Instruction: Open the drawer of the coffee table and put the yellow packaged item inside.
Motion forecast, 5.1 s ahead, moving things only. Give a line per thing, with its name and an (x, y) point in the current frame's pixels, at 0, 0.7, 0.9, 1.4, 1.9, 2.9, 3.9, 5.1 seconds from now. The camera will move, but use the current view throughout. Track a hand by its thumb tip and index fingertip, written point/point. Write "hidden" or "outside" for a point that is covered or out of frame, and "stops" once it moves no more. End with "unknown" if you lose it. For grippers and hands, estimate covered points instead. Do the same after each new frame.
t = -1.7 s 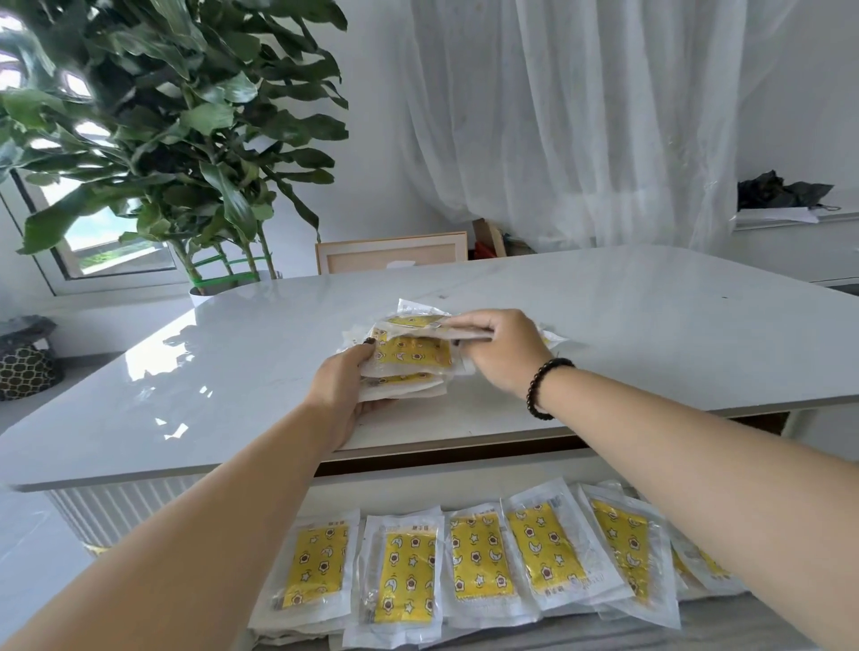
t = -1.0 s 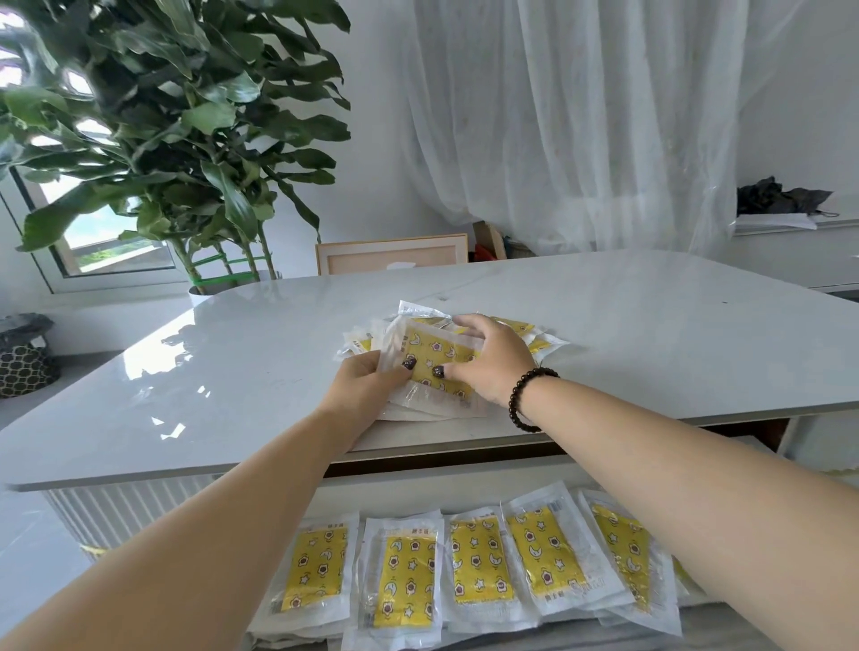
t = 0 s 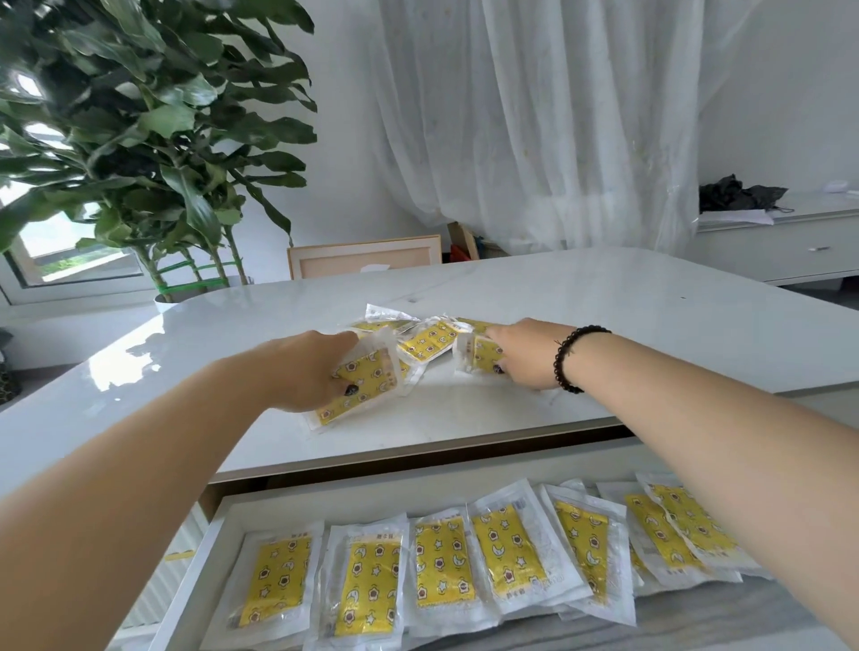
yellow packet bunch: (483, 353) (553, 378) (618, 418) (675, 501) (663, 513) (670, 513) stops
yellow packet: (360, 380) (448, 401) (505, 446) (533, 534) (530, 537) (518, 522) (537, 498) (612, 527)
left hand: (349, 383)/(350, 360) (430, 399)/(430, 379) (487, 446)/(480, 434) (515, 532)/(510, 522) (517, 533)/(515, 520) (508, 518)/(508, 499) (518, 503)/(521, 493) (504, 522)/(519, 504)
right hand: (500, 361)/(496, 350) (536, 372)/(550, 366) (599, 414)/(602, 409) (662, 488)/(681, 491) (660, 500)/(689, 507) (625, 585)/(624, 594) (557, 462)/(546, 486) (625, 513)/(632, 493)

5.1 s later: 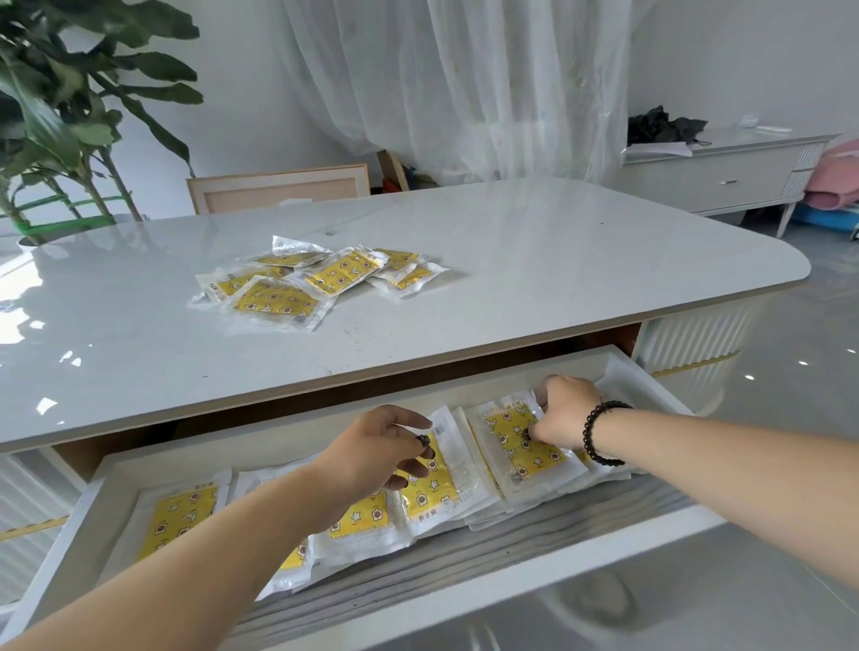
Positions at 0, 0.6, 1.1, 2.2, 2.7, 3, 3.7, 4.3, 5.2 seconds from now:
yellow packet bunch: (277, 301) (277, 301) (277, 301) (307, 365) (298, 370) (294, 356) (101, 323) outside (99, 502)
yellow packet: (293, 258) (293, 258) (293, 258) (297, 290) (289, 291) stops
left hand: (415, 449)/(431, 430) (361, 384)/(387, 367) (266, 275)/(239, 234) (294, 308)/(272, 270) (307, 404)/(298, 343) (226, 367)/(278, 348) (75, 294)/(106, 314) outside/(88, 373) (87, 432)/(121, 412)
right hand: (535, 429)/(543, 411) (464, 380)/(491, 391) (356, 251)/(369, 237) (348, 321)/(374, 300) (372, 347)/(426, 291) (396, 331)/(444, 290) (355, 283)/(373, 256) (242, 453)/(113, 378) (237, 426)/(247, 354)

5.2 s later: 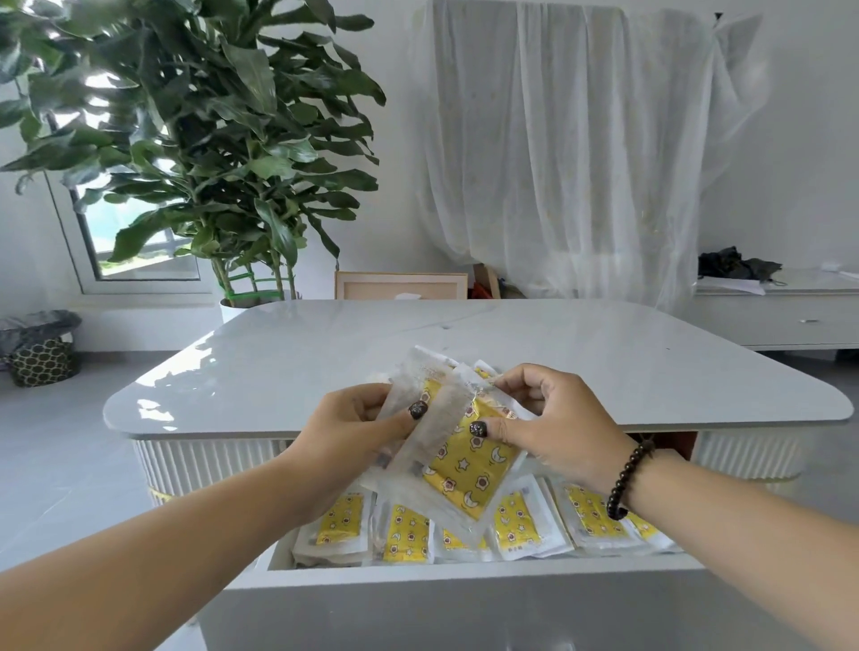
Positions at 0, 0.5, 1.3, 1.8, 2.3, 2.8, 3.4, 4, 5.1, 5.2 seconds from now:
yellow packet bunch: (443, 443) (457, 462) (438, 441) (434, 452) (421, 453) (434, 466) (414, 394) (415, 399) (291, 436) (295, 441)
yellow packet bunch: (504, 386) (504, 386) (504, 386) (491, 384) (532, 356) (522, 385) (527, 375) (498, 380) (377, 501) (365, 509)
left hand: (415, 421)/(428, 415) (454, 470)/(452, 429) (443, 452)/(419, 401) (431, 459)/(448, 426) (426, 453)/(434, 425) (435, 464)/(445, 437) (401, 395)/(411, 306) (391, 395)/(410, 373) (266, 436)/(280, 404) (268, 441)/(282, 410)
right hand: (474, 430)/(486, 399) (455, 421)/(482, 403) (511, 362)/(525, 367) (487, 400)/(509, 379) (523, 353)/(538, 357) (510, 392)/(534, 385) (520, 382)/(520, 370) (499, 384)/(499, 367) (369, 489)/(403, 469) (357, 496)/(398, 470)

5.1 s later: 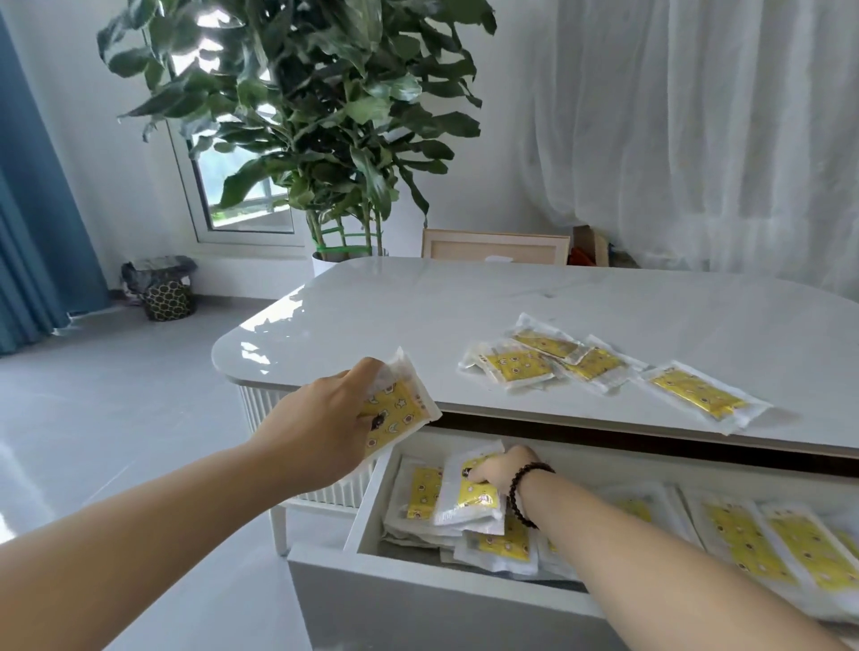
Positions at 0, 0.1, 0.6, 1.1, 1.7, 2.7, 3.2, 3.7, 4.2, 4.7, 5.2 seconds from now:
yellow packet bunch: (395, 408) (397, 413) (419, 437) (474, 437) (647, 428) (697, 525) (705, 528) stops
yellow packet bunch: (474, 486) (460, 492) (464, 501) stops
yellow packet: (698, 393) (698, 393) (698, 393) (698, 393) (698, 393) (698, 393) (698, 393) (696, 394) (692, 387) (667, 329) (656, 343)
yellow packet: (545, 344) (545, 344) (545, 344) (545, 344) (545, 344) (545, 344) (545, 344) (545, 344) (553, 340) (577, 335) (612, 351)
left hand: (367, 404)/(383, 370) (368, 409)/(384, 377) (395, 435)/(409, 408) (464, 424)/(443, 411) (566, 431)/(568, 419) (581, 486)/(594, 468) (582, 451)/(607, 451) (522, 346)/(538, 340) (562, 349)/(520, 316) (557, 321)/(563, 313) (602, 335)/(614, 330)
right hand: (466, 471)/(502, 453) (453, 477)/(495, 453) (463, 476)/(503, 455) (515, 397)/(503, 433) (637, 424)/(638, 414) (685, 515)/(728, 518) (696, 475)/(720, 493) (698, 397)/(720, 393) (679, 397)/(699, 383) (662, 336)/(660, 323) (652, 343)/(655, 325)

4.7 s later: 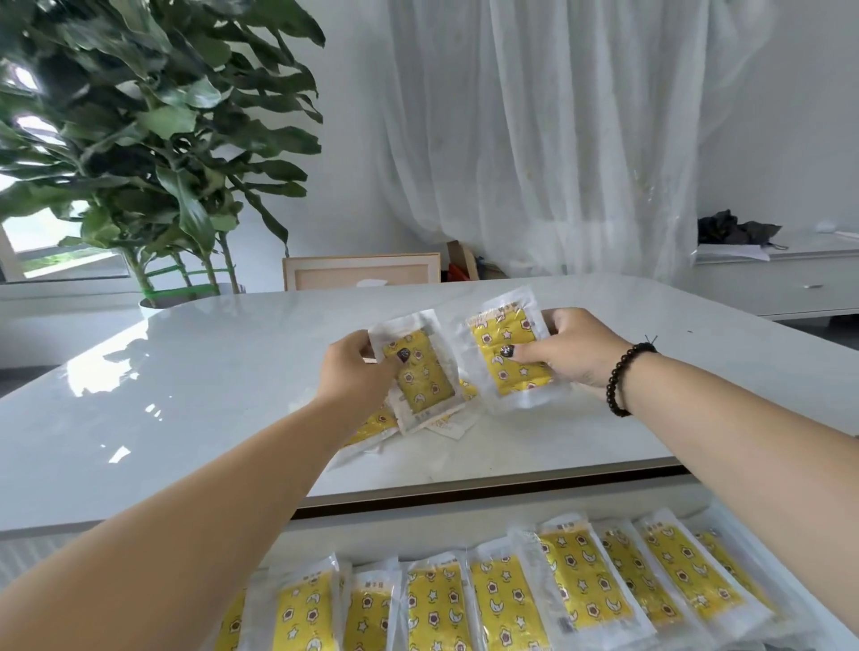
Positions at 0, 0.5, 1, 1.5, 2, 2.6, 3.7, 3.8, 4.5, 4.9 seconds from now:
yellow packet: (510, 349) (501, 367) (528, 355) (543, 358) (547, 362) (547, 363) (546, 363) (547, 363) (485, 383) outside
yellow packet: (419, 369) (457, 384) (516, 358) (533, 358) (536, 361) (537, 362) (537, 363) (537, 363) (474, 386) outside
yellow packet bunch: (369, 428) (369, 428) (369, 428) (362, 418) (303, 406) (363, 379) (300, 328) (302, 333) (318, 394) (204, 566)
left hand: (394, 355)/(399, 345) (443, 367)/(454, 359) (415, 397)/(421, 372) (366, 449)/(356, 384) (319, 427)/(289, 416) (367, 388)/(347, 375) (313, 330)/(312, 331) (314, 336)/(314, 334) (322, 385)/(308, 366) (221, 539)/(209, 501)
right hand: (508, 358)/(504, 343) (499, 368)/(500, 346) (532, 351)/(556, 358) (547, 370)/(550, 354) (547, 369)/(553, 359) (546, 369)/(554, 360) (544, 370)/(559, 367) (545, 370)/(558, 367) (472, 383)/(493, 358) outside/(512, 634)

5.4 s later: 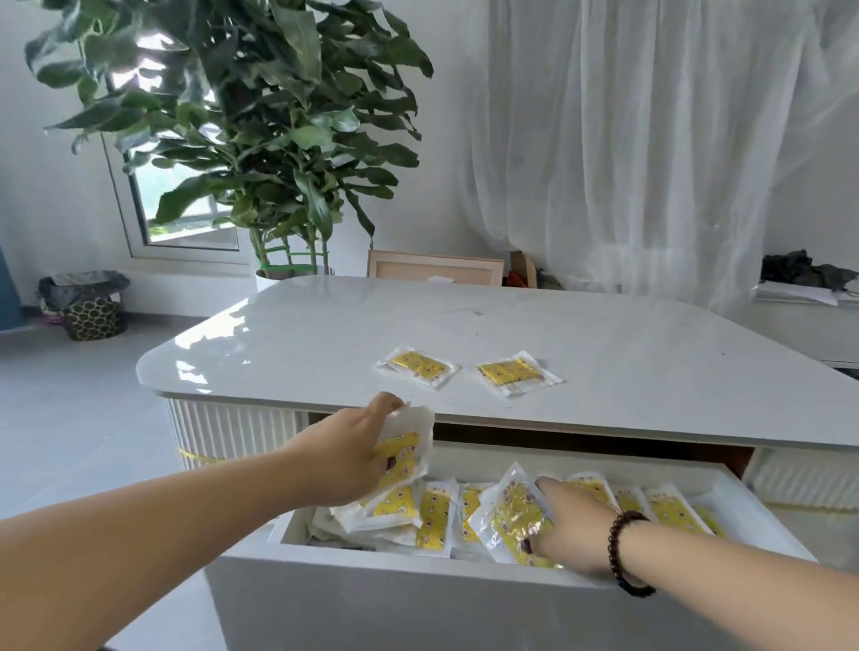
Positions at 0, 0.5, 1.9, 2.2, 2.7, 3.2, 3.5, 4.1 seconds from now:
yellow packet: (517, 521) (458, 492) (452, 479) (448, 490) (442, 509) (453, 503) stops
yellow packet: (510, 523) (459, 497) hidden hidden hidden hidden hidden hidden
yellow packet bunch: (396, 454) (346, 454) (332, 459) (332, 458) (338, 466) (371, 451) (415, 450) (407, 473)
left hand: (384, 451)/(400, 407) (329, 447)/(354, 405) (323, 450)/(339, 409) (322, 449)/(338, 410) (329, 457)/(347, 413) (371, 440)/(370, 415) (412, 444)/(411, 417) (402, 470)/(408, 439)
right hand: (519, 534)/(531, 505) (457, 489)/(478, 480) (415, 534)/(422, 526) (395, 534)/(422, 514) (419, 475)/(436, 466) (458, 451)/(460, 459) (508, 527)/(512, 494) (475, 540)/(496, 536)

